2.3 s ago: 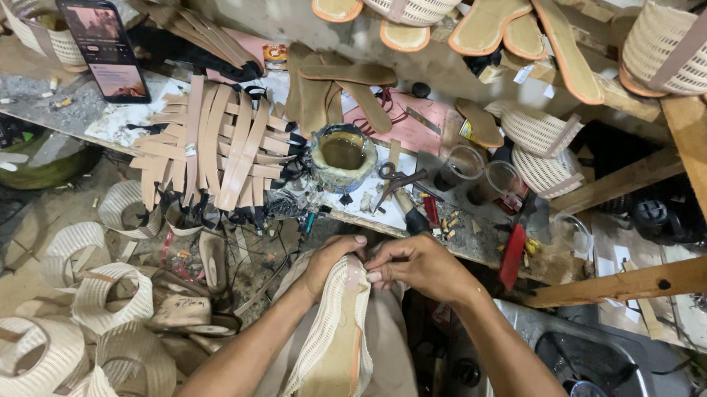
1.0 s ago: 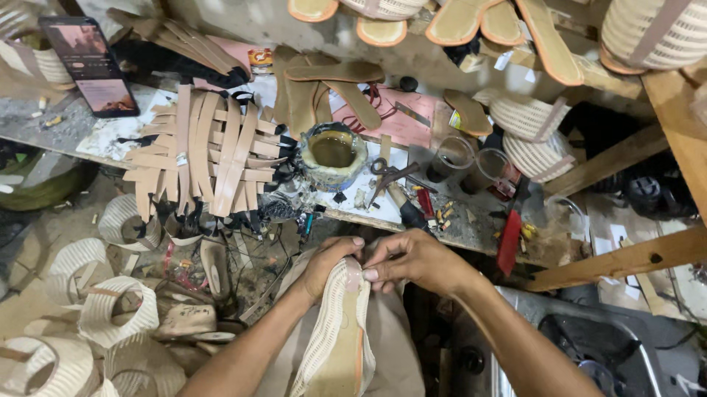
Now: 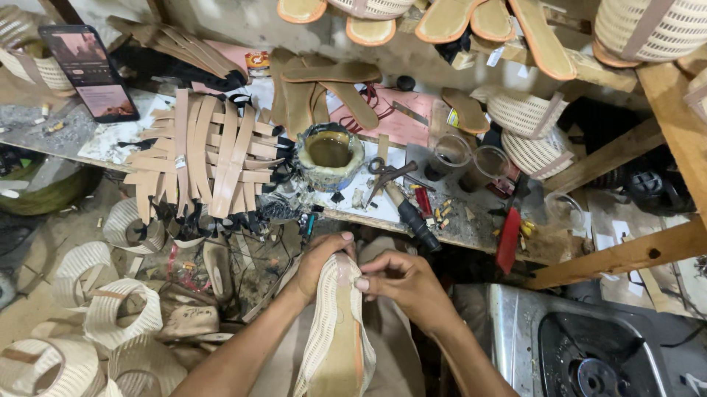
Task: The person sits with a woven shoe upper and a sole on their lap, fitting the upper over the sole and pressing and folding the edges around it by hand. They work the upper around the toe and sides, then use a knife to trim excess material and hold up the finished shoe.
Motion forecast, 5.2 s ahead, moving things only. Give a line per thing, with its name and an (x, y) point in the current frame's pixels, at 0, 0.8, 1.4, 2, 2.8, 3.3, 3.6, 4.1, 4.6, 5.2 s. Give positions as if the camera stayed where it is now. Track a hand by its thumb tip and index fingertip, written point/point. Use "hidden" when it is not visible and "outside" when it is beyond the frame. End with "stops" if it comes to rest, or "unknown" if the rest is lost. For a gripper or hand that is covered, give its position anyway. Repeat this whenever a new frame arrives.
cream woven shoe on a last with tan insole: (336, 331) (335, 273) (365, 302) (374, 300) (352, 296) (365, 283) (351, 291) (364, 294) (376, 299) (352, 285)
hammer with black-wrapped handle: (404, 205) (404, 205) (409, 198) (495, 251) (369, 279) (340, 326) (388, 319) (500, 383) (383, 292) (319, 279)
left hand: (345, 237)/(349, 259) (298, 233)/(314, 236) (327, 309)/(316, 266) (335, 314)/(320, 264) (326, 314)/(317, 261) (323, 306)/(316, 261) (322, 309)/(312, 260) (322, 311)/(309, 266) (345, 314)/(340, 264) (331, 309)/(324, 261)
right hand: (364, 284)/(363, 275) (327, 294)/(339, 247) (407, 210)/(417, 188) (495, 238)/(462, 222) (384, 301)/(384, 266) (360, 340)/(352, 313) (371, 338)/(372, 315) (452, 352)/(449, 304) (399, 322)/(395, 289) (340, 309)/(323, 268)

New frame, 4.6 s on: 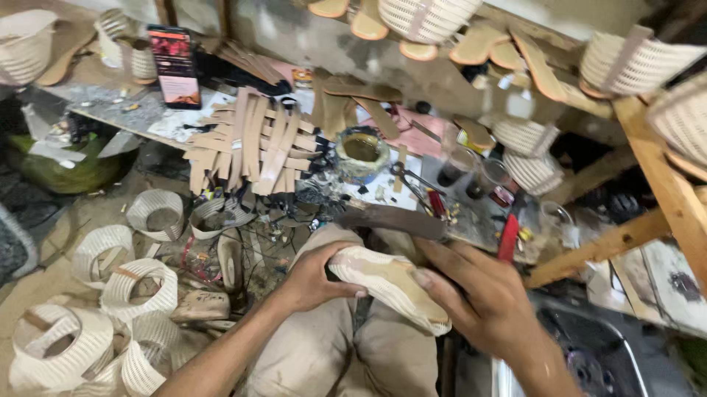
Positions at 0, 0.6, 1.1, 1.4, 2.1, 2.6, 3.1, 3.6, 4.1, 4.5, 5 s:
cream woven shoe on a last with tan insole: (389, 286) (367, 273) (385, 277) (392, 266) (345, 258) (341, 283) (318, 318) (321, 320) (332, 325) (330, 327) (337, 332)
hammer with black-wrapped handle: (414, 245) (366, 231) (454, 276) (463, 225) (411, 201) stops
left hand: (360, 296)/(358, 253) (348, 291)/(344, 249) (347, 300)/(382, 252) (354, 294)/(384, 245) (328, 245)/(364, 265) (330, 297)/(321, 275) (289, 293)/(302, 279) (284, 291)/(284, 297) (301, 286)/(306, 290) (294, 295)/(312, 292) (310, 292)/(316, 299)
right hand: (420, 283)/(418, 254) (371, 268)/(361, 232) (430, 299)/(445, 279) (451, 236)/(457, 214) (385, 236)/(380, 220) (369, 275)/(365, 257) (346, 309)/(346, 299) (356, 301)/(354, 299) (369, 302)/(364, 303) (366, 319)/(364, 311) (377, 316)/(372, 317)

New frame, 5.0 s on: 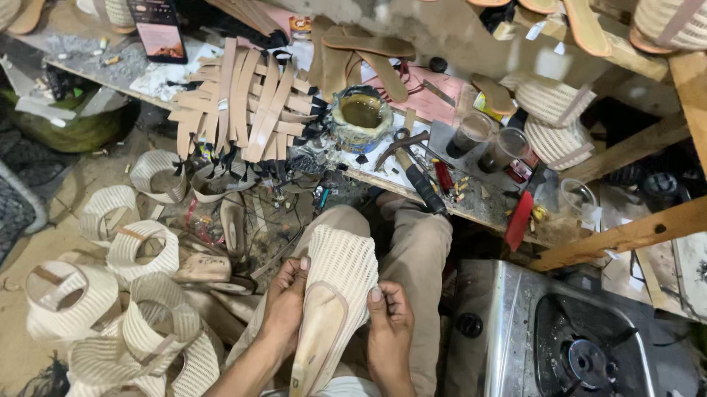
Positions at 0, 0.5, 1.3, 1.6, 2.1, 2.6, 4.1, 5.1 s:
cream woven shoe on a last with tan insole: (333, 303) (326, 308) (342, 287) (351, 291) (351, 281) (398, 280) (329, 292) (329, 304)
left hand: (306, 262)/(313, 270) (306, 263)/(318, 269) (308, 250)/(315, 262) (324, 248)/(330, 264) (336, 280)/(322, 259) (414, 289)/(385, 234) (323, 269)/(335, 258) (303, 262)/(307, 271)
right hand: (374, 290)/(369, 290) (370, 294)/(364, 290) (376, 280)/(367, 271) (378, 286)/(378, 264) (376, 284)/(387, 280) (373, 320)/(381, 295) (362, 284)/(363, 270) (371, 278)/(364, 281)

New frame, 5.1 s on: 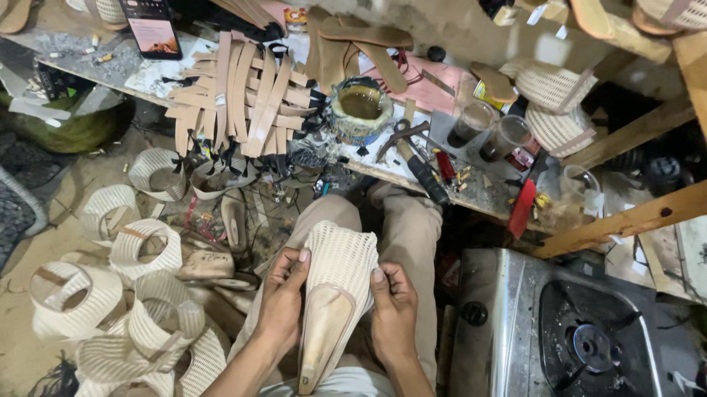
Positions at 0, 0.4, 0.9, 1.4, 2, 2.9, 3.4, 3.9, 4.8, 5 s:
cream woven shoe on a last with tan insole: (334, 298) (328, 305) (311, 313) (311, 318) (353, 287) (359, 314) (367, 345) (360, 238) (350, 244) (351, 240)
hammer with black-wrapped handle: (415, 163) (415, 163) (415, 163) (415, 163) (415, 163) (415, 163) (415, 163) (412, 162) (426, 264) (458, 300)
left hand: (306, 256)/(310, 265) (309, 256)/(310, 268) (293, 265)/(297, 276) (294, 269)/(302, 279) (324, 244)/(329, 258) (349, 276)/(353, 281) (352, 327)/(396, 328) (393, 270)/(382, 200) (381, 269)/(361, 225) (373, 249)/(370, 221)
right hand: (375, 270)/(367, 273) (370, 283)/(363, 284) (349, 293)/(345, 294) (342, 303)/(342, 299) (377, 273)/(393, 239) (395, 292)/(404, 240) (395, 326)/(395, 264) (415, 164)/(421, 142) (415, 273)/(424, 251) (441, 318)/(457, 297)

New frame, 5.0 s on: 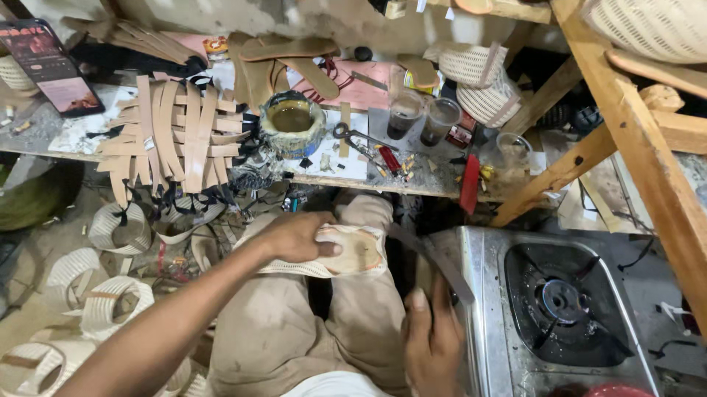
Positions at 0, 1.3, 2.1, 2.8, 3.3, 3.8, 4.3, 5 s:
cream woven shoe on a last with tan insole: (318, 250) (332, 235) (322, 238) (329, 242) (327, 272) (233, 237) (244, 224) (261, 216)
hammer with black-wrapped handle: (426, 285) (294, 346) stops
left hand: (340, 255)/(333, 227) (350, 235)/(365, 203) (349, 246)/(349, 210) (354, 256)/(349, 205) (352, 284)/(370, 250) (225, 221)/(206, 182) (238, 201)/(218, 165) (250, 179)/(246, 161)
right hand: (420, 305)/(433, 282) (355, 285)/(360, 264) (354, 251)/(357, 208) (360, 284)/(369, 253) (426, 227)/(425, 214) (321, 162)/(319, 126) (303, 129)/(309, 122) (310, 209)/(270, 193)

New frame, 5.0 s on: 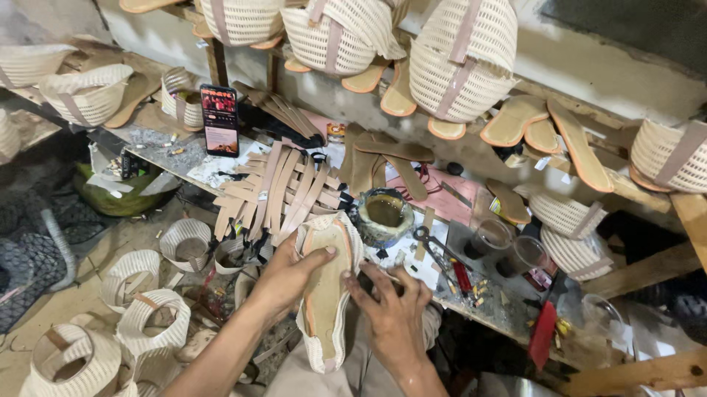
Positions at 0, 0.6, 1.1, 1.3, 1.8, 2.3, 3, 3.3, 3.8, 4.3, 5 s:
cream woven shoe on a last with tan insole: (327, 289) (344, 297) (343, 300) (333, 295) (323, 289) (320, 285) (305, 279) (312, 273) (295, 294) (303, 293) (305, 294)
left hand: (332, 253)/(332, 234) (356, 276)/(354, 230) (353, 278)/(356, 230) (341, 269)/(337, 223) (331, 262)/(324, 225) (327, 248)/(323, 222) (294, 239)/(297, 217) (297, 237)/(294, 215) (279, 262)/(276, 246) (286, 256)/(286, 244) (290, 254)/(292, 238)
right hand: (373, 298)/(344, 271) (378, 307)/(362, 253) (379, 288)/(364, 249) (382, 278)/(375, 240) (381, 301)/(358, 271) (359, 325)/(340, 305) (360, 338)/(389, 289) (351, 330)/(384, 283) (347, 324)/(358, 295) (337, 351)/(338, 306) (352, 327)/(358, 287)

